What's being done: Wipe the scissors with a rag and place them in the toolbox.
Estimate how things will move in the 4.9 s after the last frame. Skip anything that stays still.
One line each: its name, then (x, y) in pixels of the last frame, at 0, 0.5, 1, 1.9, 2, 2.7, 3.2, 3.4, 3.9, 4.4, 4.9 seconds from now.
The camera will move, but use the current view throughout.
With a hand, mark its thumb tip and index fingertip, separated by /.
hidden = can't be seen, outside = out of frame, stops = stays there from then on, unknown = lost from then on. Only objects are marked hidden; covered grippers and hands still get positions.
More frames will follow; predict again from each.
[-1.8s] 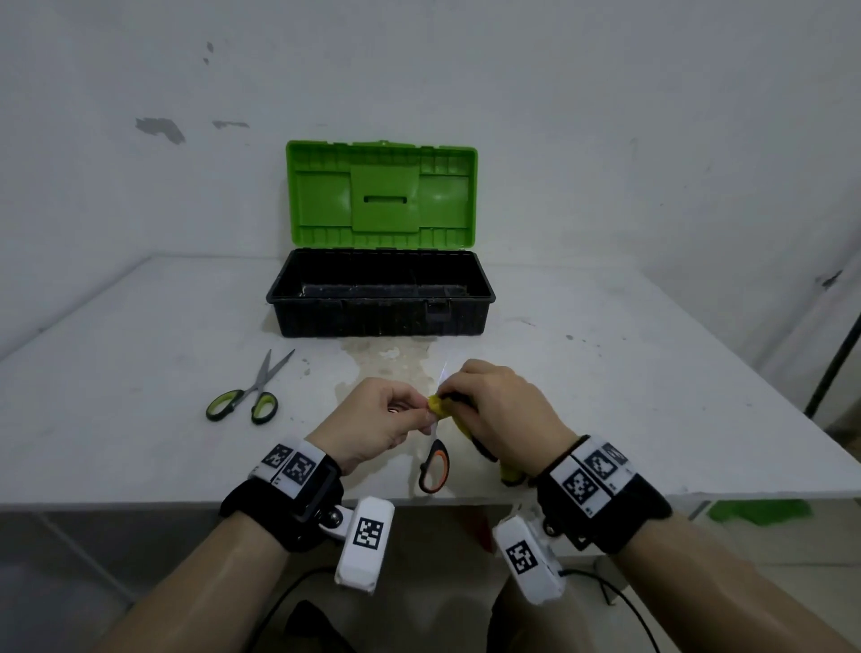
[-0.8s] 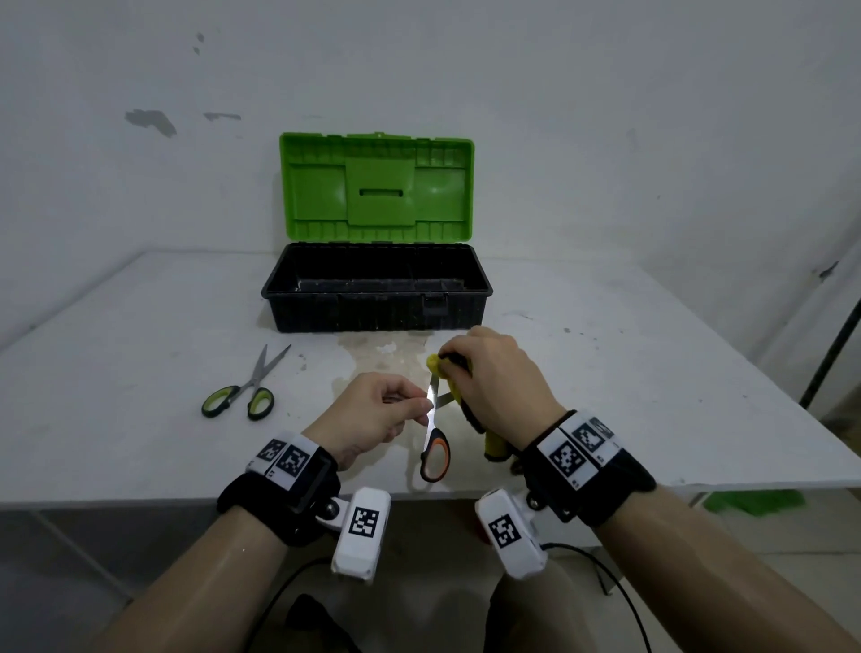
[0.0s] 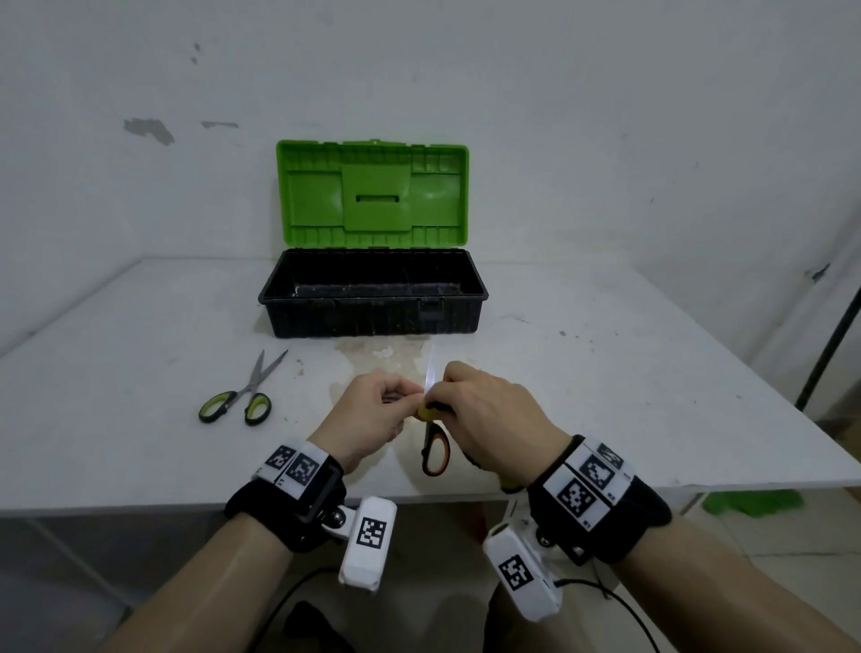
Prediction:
orange and black handled scissors: (429, 404) (415, 390) (411, 384) (416, 389) (418, 387) (433, 365) (449, 365) (453, 353) (448, 332) (420, 298) (387, 261)
yellow and black rag: (465, 443) (451, 437) (416, 411) (454, 444) (463, 436) (550, 383) (549, 385) (558, 371) stops
left hand: (420, 394)/(427, 397) (401, 370)/(418, 386) (403, 373)/(416, 397) (405, 378)/(422, 398) (407, 375)/(422, 396) (419, 355)/(436, 369) (435, 354)/(453, 373) (438, 342)/(453, 365) (431, 364)/(435, 358) (410, 320)/(412, 323) (289, 253)/(290, 248)
right hand: (431, 408)/(421, 400) (418, 393)/(419, 396) (415, 400)/(411, 400) (421, 404)/(413, 402) (427, 387)/(423, 385) (525, 338)/(528, 341) (508, 342)/(510, 329) (468, 372)/(467, 386) (458, 354)/(455, 363) (410, 321)/(435, 327) (378, 267)/(406, 272)

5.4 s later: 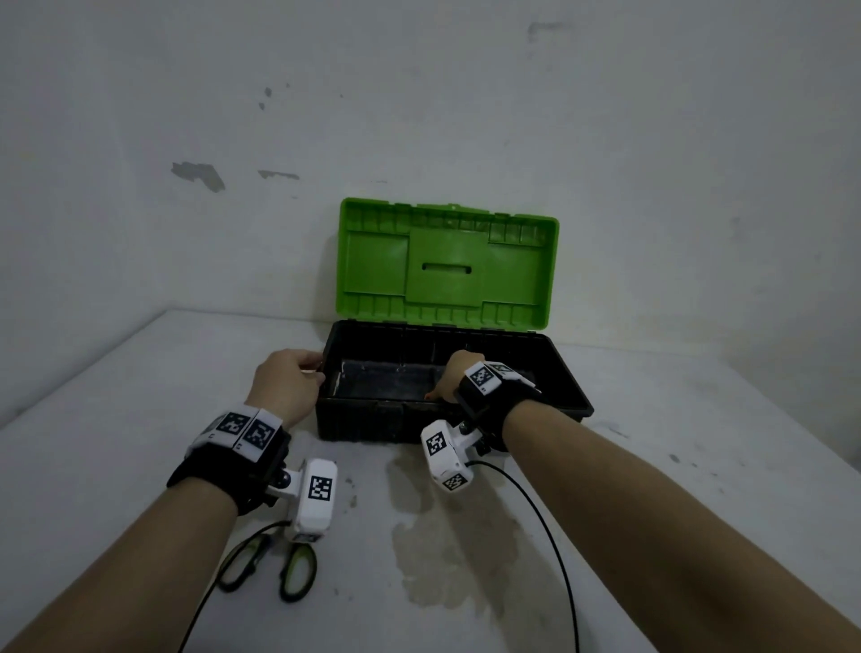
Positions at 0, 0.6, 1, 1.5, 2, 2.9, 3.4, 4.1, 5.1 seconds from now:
green and black handled scissors: (276, 545) (276, 545) (276, 545) (276, 545) (370, 501) (516, 614) (504, 595) (560, 617) (563, 626)
yellow and black rag: (735, 564) (735, 564) (735, 564) (680, 546) (701, 556) outside outside (683, 639) outside
left hand: (318, 376)/(318, 360) (316, 381)/(314, 365) (299, 478)/(295, 465) (254, 543)/(248, 554) (340, 530)/(354, 528) (522, 612)/(502, 645) (516, 589)/(497, 626) (556, 608)/(552, 637) (556, 616)/(554, 652)
right hand: (418, 398)/(447, 395) (446, 379)/(457, 388) (561, 456)/(557, 454) (642, 510)/(661, 493) (674, 491)/(685, 496) (609, 571)/(585, 555) (591, 559)/(581, 540) (618, 526)/(597, 511) (641, 536)/(621, 522)

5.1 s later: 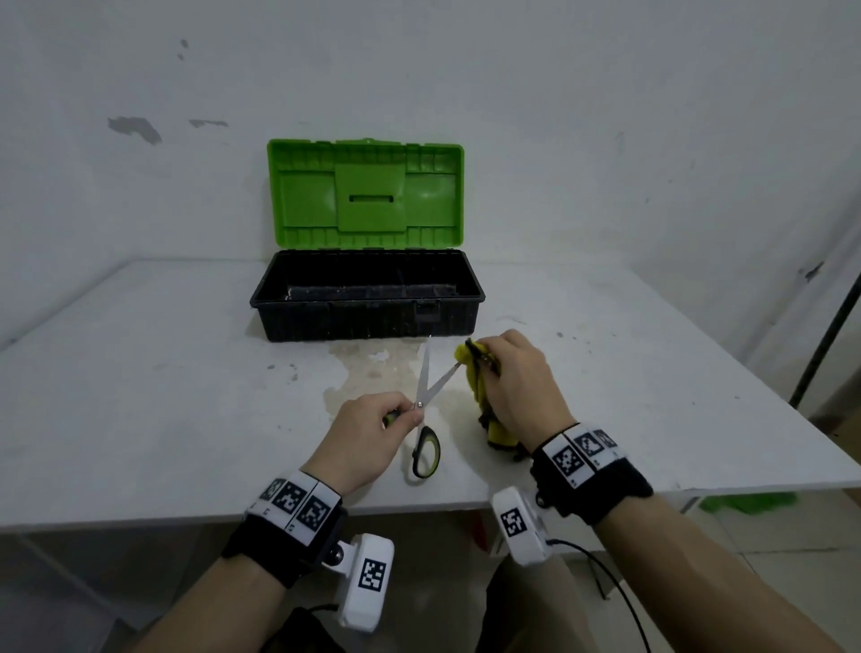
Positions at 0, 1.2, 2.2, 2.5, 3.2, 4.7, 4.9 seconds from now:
green and black handled scissors: (420, 408) (405, 416) (415, 419) (417, 418) (422, 423) (429, 400) (433, 394)
yellow and black rag: (488, 400) (499, 388) (445, 431) (471, 389) (479, 389) (473, 418) (462, 428)
left hand: (420, 408)/(417, 427) (406, 411)/(403, 431) (415, 414)/(411, 434) (418, 418)/(412, 439) (423, 422)/(416, 444) (397, 396)/(405, 404) (403, 391)/(401, 406)
right hand: (480, 354)/(472, 350) (490, 346)/(482, 342) (421, 410)/(415, 392) (457, 348)/(450, 343) (476, 330)/(467, 318) (454, 372)/(446, 362) (436, 392)/(432, 373)

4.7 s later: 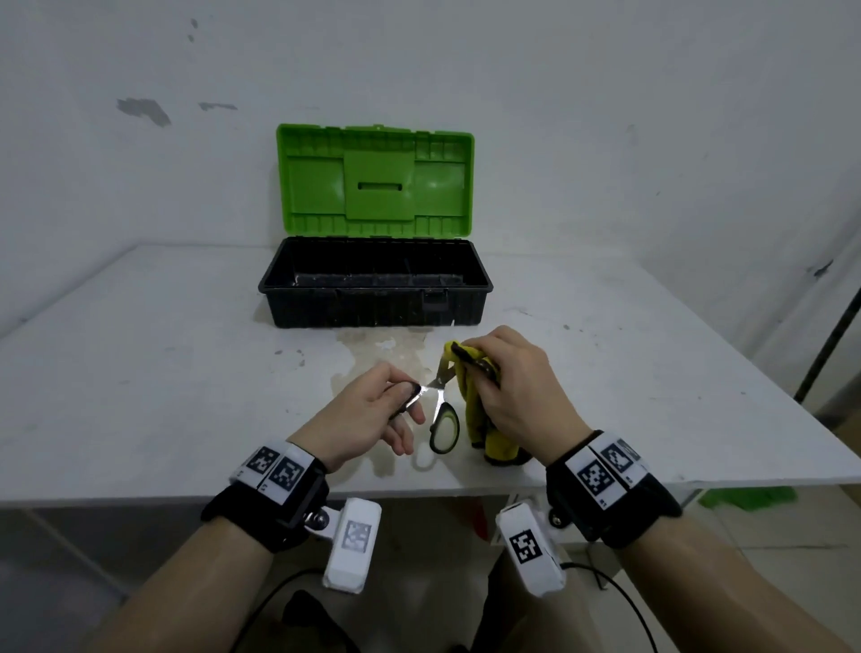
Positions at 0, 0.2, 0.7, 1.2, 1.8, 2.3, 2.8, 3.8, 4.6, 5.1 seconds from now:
green and black handled scissors: (437, 388) (441, 382) (442, 367) (437, 366) (443, 362) (433, 370) (413, 380) (427, 396) (436, 402) (435, 406)
yellow and black rag: (482, 405) (470, 415) (464, 414) (460, 424) (472, 412) (460, 424) (491, 401) (463, 417) (469, 411) (472, 413)
left hand: (406, 382)/(413, 391) (411, 378)/(410, 393) (406, 371)/(408, 384) (404, 370)/(407, 384) (418, 371)/(445, 359) (431, 375)/(437, 371) (411, 369)/(408, 382) (421, 389)/(426, 398) (431, 396)/(429, 405) (430, 397)/(430, 405)
right hand: (464, 360)/(455, 350) (445, 379)/(441, 361) (441, 388)/(427, 362) (435, 396)/(425, 375) (459, 361)/(450, 355) (442, 376)/(429, 360) (492, 350)/(491, 353) (444, 403)/(430, 383) (458, 376)/(448, 374) (458, 373)/(451, 373)

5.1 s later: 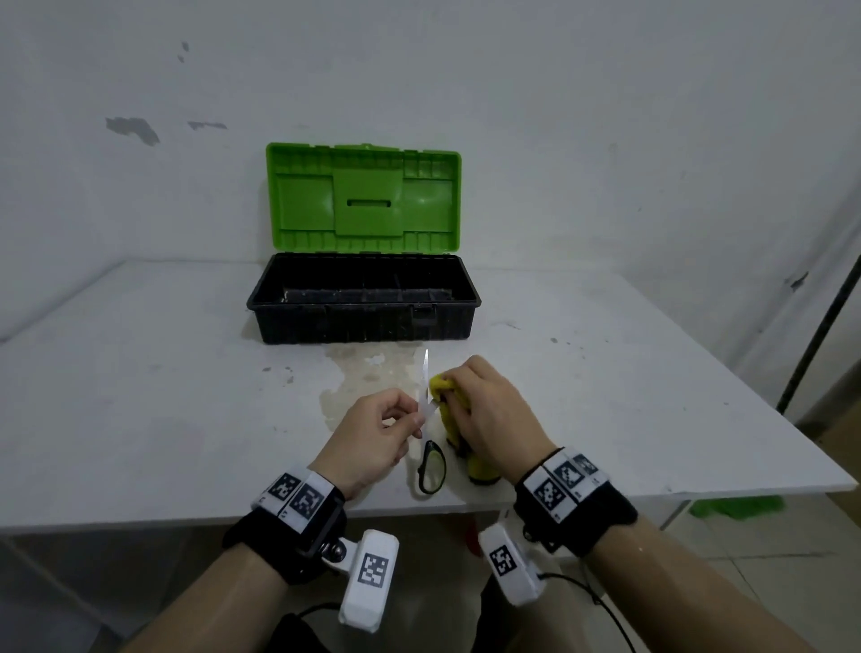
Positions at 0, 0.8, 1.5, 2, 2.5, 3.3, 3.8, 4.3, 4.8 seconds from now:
green and black handled scissors: (424, 421) (418, 421) (411, 424) (421, 426) (420, 421) (417, 421) (417, 407) (416, 395) (413, 394)
yellow and black rag: (460, 428) (469, 416) (493, 405) (451, 421) (456, 432) (472, 419) (456, 431) (451, 430) (448, 433)
left hand: (419, 413)/(419, 421) (412, 414)/(414, 421) (406, 412)/(407, 411) (413, 406)/(422, 409) (416, 408)/(424, 409) (408, 413)/(415, 410) (415, 399)/(422, 399) (412, 388)/(421, 389) (404, 384)/(415, 386)
right hand: (446, 388)/(440, 388) (463, 377)/(458, 374) (491, 351)/(487, 348) (419, 406)/(424, 384) (435, 404)/(430, 395) (449, 369)/(451, 375) (430, 389)/(434, 387) (425, 385)/(431, 385) (424, 385)/(422, 380)

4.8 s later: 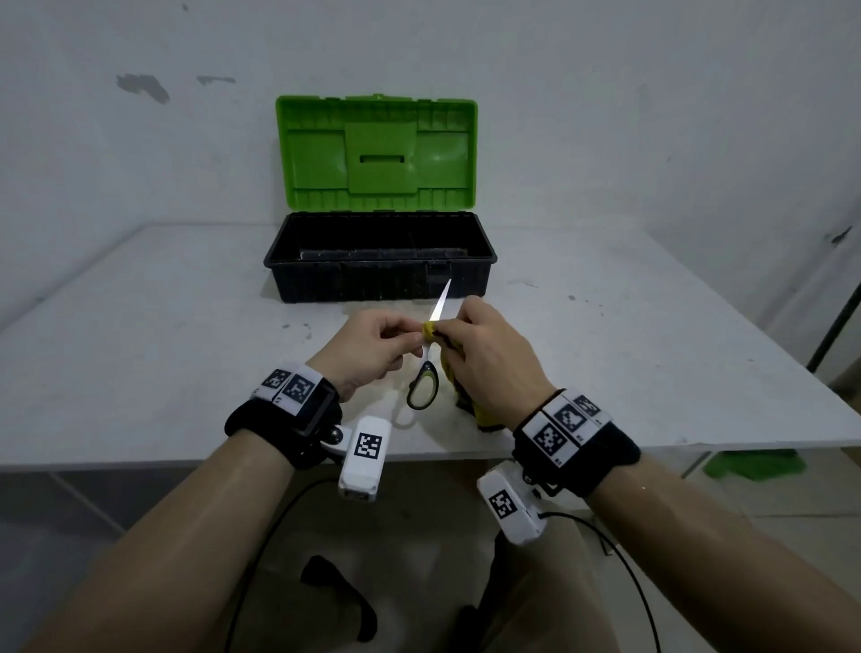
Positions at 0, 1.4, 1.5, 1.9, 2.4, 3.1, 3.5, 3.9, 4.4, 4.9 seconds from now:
green and black handled scissors: (428, 346) (434, 352) (432, 351) (433, 351) (441, 331) (465, 299) (464, 290) (455, 282) (445, 285) (407, 221)
yellow and black rag: (461, 380) (465, 388) (462, 389) (459, 391) (456, 395) (553, 339) (579, 331) stops
left hand: (419, 337)/(430, 338) (409, 339)/(421, 330) (405, 335)/(418, 331) (404, 331)/(412, 336) (412, 316)/(416, 316) (432, 290)/(436, 292) (430, 284)/(433, 288) (428, 306)/(432, 295) (432, 309)/(429, 302) (400, 243)/(397, 237)
right hand: (439, 336)/(436, 332) (443, 338)/(444, 338) (437, 342)/(443, 344) (433, 349)/(439, 352) (430, 357)/(432, 357) (542, 300)/(538, 291) (476, 309)/(472, 319) (473, 301)/(474, 304) (451, 299)/(453, 301) (402, 240)/(422, 250)

